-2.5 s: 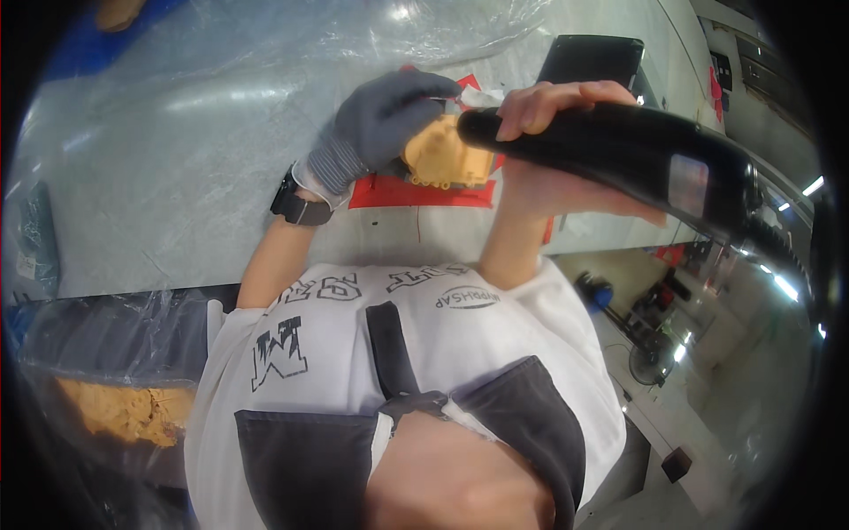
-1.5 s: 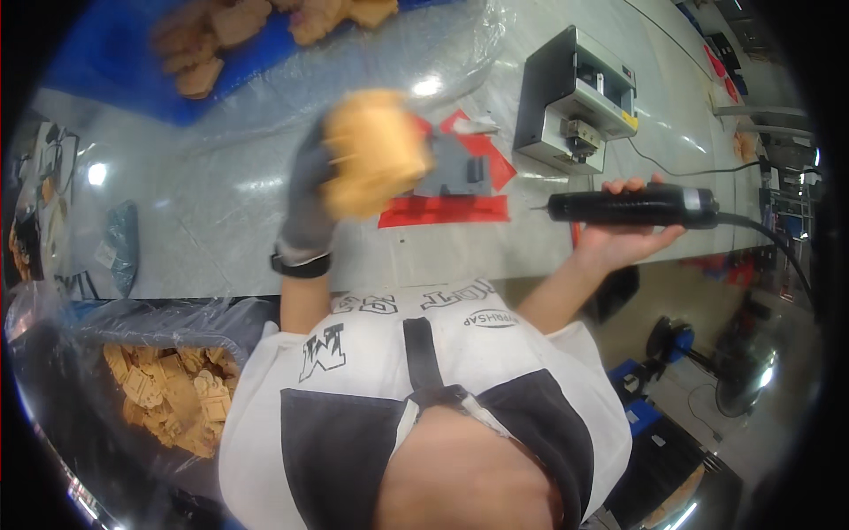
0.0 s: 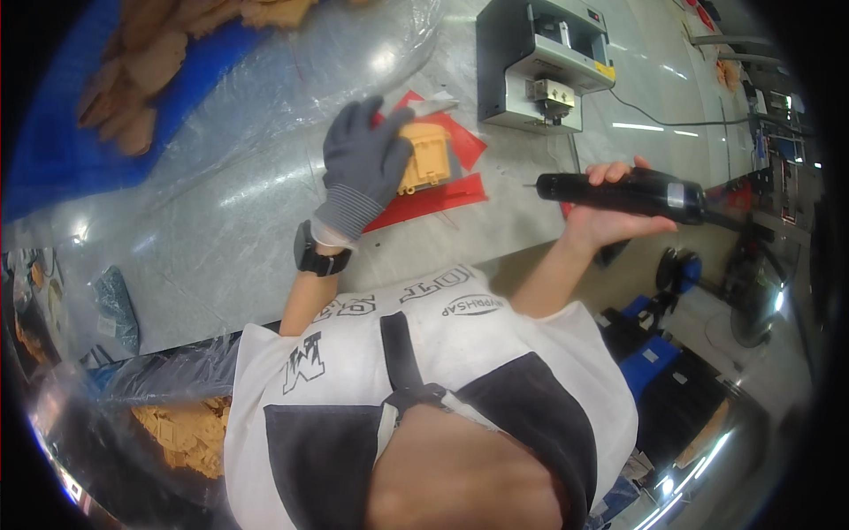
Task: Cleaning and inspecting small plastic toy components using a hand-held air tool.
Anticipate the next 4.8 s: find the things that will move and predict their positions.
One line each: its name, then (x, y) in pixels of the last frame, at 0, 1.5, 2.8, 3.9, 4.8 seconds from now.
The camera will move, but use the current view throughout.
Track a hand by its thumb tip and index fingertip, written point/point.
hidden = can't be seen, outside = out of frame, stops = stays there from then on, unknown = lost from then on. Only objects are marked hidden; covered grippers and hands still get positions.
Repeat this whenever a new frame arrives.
black corded electric screwdriver: (624, 195) (546, 163) (527, 181) (537, 119) (532, 137)
yellow plastic gearbox housing: (418, 156) (412, 161) (402, 159) (376, 174) (400, 169)
left hand: (401, 141)/(402, 111) (385, 143)/(398, 122) (392, 137)/(401, 114) (411, 135)/(388, 66) (390, 138)/(387, 119)
right hand: (677, 240)/(638, 159) (628, 249)/(507, 125) (631, 258)/(506, 111) (645, 168)/(489, 62) (632, 176)/(486, 107)

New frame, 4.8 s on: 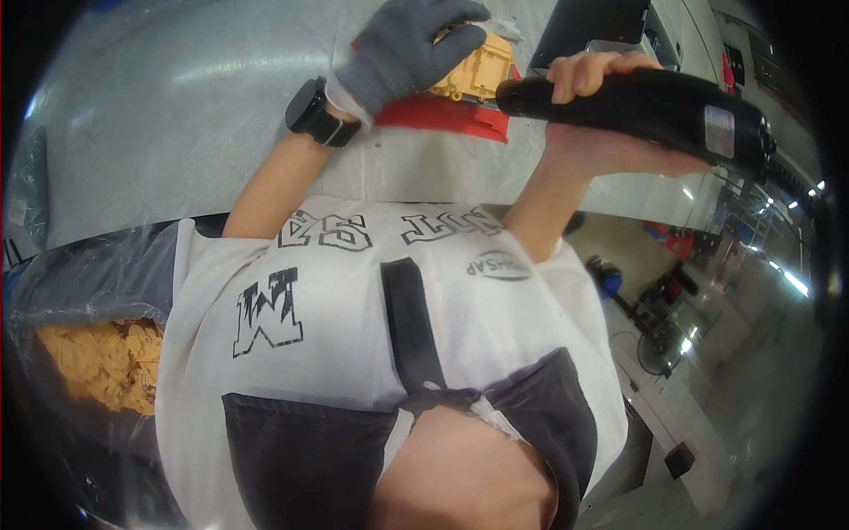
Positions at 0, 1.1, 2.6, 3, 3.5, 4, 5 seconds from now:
black corded electric screwdriver: (643, 113) (650, 124) (638, 133) (636, 133) (618, 138) (607, 120) (703, 139)
left hand: (479, 30)/(491, 10) (478, 29)/(485, 12) (473, 25)/(482, 12) (474, 25)/(482, 10) (657, 160)/(704, 85) (639, 155)/(657, 108) (468, 34)/(467, 9)
right hand: (696, 191)/(635, 66) (710, 195)/(639, 68) (690, 227)/(640, 74) (687, 230)/(630, 86) (678, 197)/(663, 68) (671, 155)/(635, 50) (731, 196)/(708, 119)

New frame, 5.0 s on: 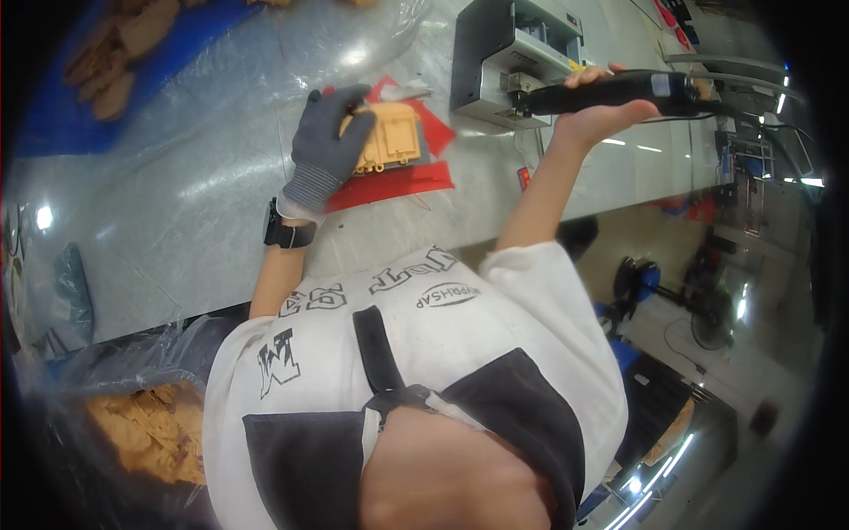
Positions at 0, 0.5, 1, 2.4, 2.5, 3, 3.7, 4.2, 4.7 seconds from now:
black corded electric screwdriver: (617, 94) (513, 166) (448, 147) (557, 120) (526, 86) (449, 37) (487, 53) (594, 162) (586, 166)
yellow plastic gearbox housing: (383, 138) (387, 138) (383, 135) (380, 139) (379, 141) (374, 142) (379, 139) (64, 406) hidden
left hand: (370, 115)/(365, 92) (368, 117)/(367, 91) (371, 120)/(368, 92) (346, 114)/(344, 103) (344, 109)/(343, 100) (336, 103)/(336, 95) (353, 113)/(351, 99) (89, 327)/(79, 333) (344, 2)/outside
right hand: (667, 132)/(617, 71) (593, 264)/(492, 104) (531, 239)/(402, 106) (631, 194)/(539, 64) (614, 163)/(493, 32) (528, 89)/(386, 26) (574, 95)/(461, 27) (650, 201)/(611, 132) (636, 201)/(598, 141)

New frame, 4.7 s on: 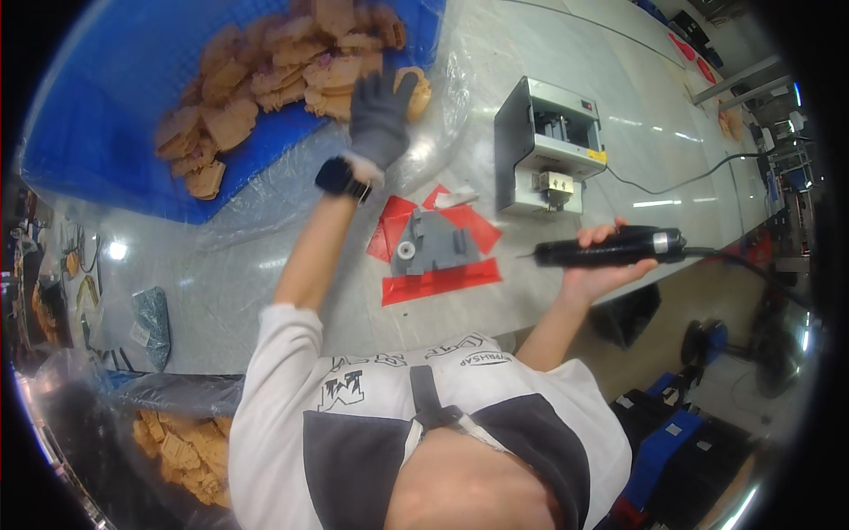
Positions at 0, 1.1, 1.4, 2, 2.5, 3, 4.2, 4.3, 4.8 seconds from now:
black corded electric screwdriver: (610, 248) (602, 258) (602, 255) (611, 251) (620, 256) (621, 184) (512, 246) (524, 242) (522, 247)
yellow plastic gearbox housing: (413, 93) (459, 240) (441, 239) stops
left hand: (397, 118)/(410, 84) (470, 272)/(459, 214) (450, 244)/(430, 209) (432, 231)/(418, 200) (431, 218)/(428, 186) (426, 224)/(431, 205) stops
right hand: (658, 271)/(619, 221) (651, 270)/(606, 228) (652, 267)/(607, 224) (656, 284)/(620, 218) (665, 284)/(628, 218) (666, 206)/(621, 157) (552, 325)/(481, 223) (574, 313)/(494, 215) (571, 323)/(488, 216)

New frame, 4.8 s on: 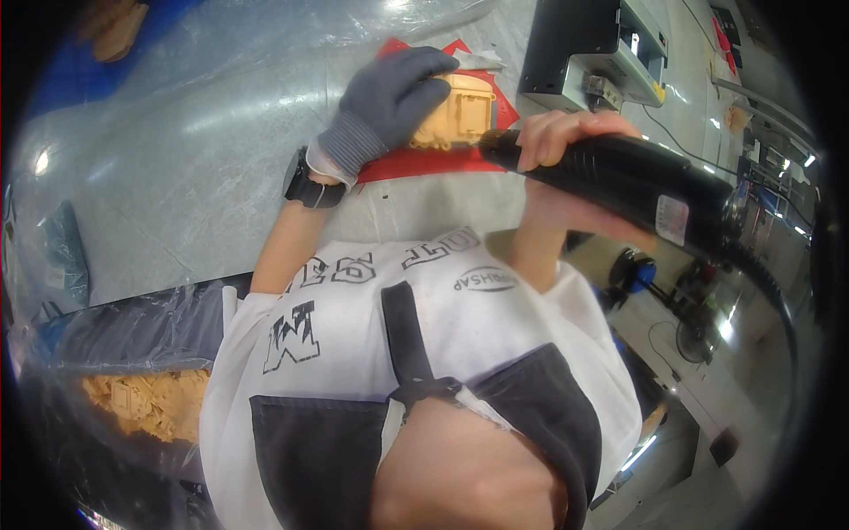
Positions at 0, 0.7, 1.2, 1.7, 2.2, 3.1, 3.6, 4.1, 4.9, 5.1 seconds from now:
black corded electric screwdriver: (616, 178) (620, 174) (694, 140) (681, 186) (688, 132) (606, 187) (573, 162) (599, 174) (691, 180) (689, 138)
left hand: (434, 85)/(445, 63) (428, 83)/(441, 63) (426, 81)/(435, 61) (431, 80)/(441, 63) (429, 78)/(439, 61) (428, 80)/(439, 60) (437, 82)/(440, 64) (425, 81)/(435, 63) (419, 73)/(429, 55) (423, 77)/(430, 55)
right hand: (634, 284)/(589, 120) (638, 263)/(588, 116) (722, 184)/(695, 109) (719, 264)/(714, 163) (730, 167)/(705, 112) (650, 290)/(596, 113) (579, 279)/(499, 99) (633, 264)/(591, 136) (722, 245)/(709, 143) (730, 182)/(699, 112)

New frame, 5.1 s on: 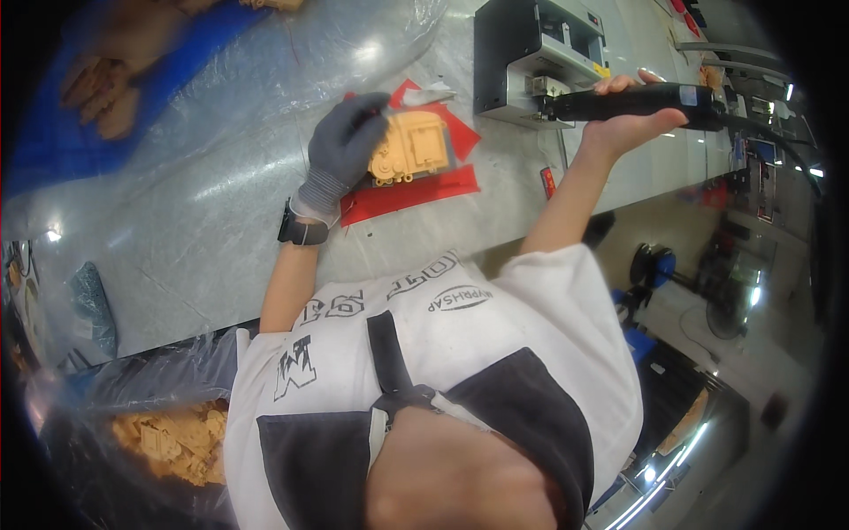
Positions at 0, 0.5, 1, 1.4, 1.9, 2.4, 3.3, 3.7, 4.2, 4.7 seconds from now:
black corded electric screwdriver: (637, 105) (570, 104) (496, 47) (489, 44) (481, 46) (455, 38) (620, 146) (601, 138) (604, 161) (597, 169)
yellow plastic gearbox housing: (407, 147) (405, 145) (408, 146) (408, 145) (407, 145) (404, 149) (157, 421) hidden hidden hidden
yellow plastic gearbox housing: (117, 115) (117, 115) (117, 115) (117, 115) (117, 115) (117, 115) (117, 115) (111, 118) (140, 61) (416, 134)
left hand: (379, 122)/(382, 101) (405, 151)/(391, 100) (407, 152)/(394, 102) (409, 151)/(394, 101) (408, 150)/(394, 102) (406, 151)/(395, 109) (156, 352)/(157, 322) (98, 95)/(62, 91) (153, 71)/(115, 82) (452, 165)/(440, 133)
right hand: (688, 132)/(641, 76) (648, 188)/(540, 46) (564, 92)/(432, 19) (555, 82)/(428, 18) (527, 85)/(428, 21) (500, 96)/(402, 36) (682, 183)/(636, 115) (670, 166)/(620, 104) (667, 186)/(625, 127) (660, 195)/(612, 136)

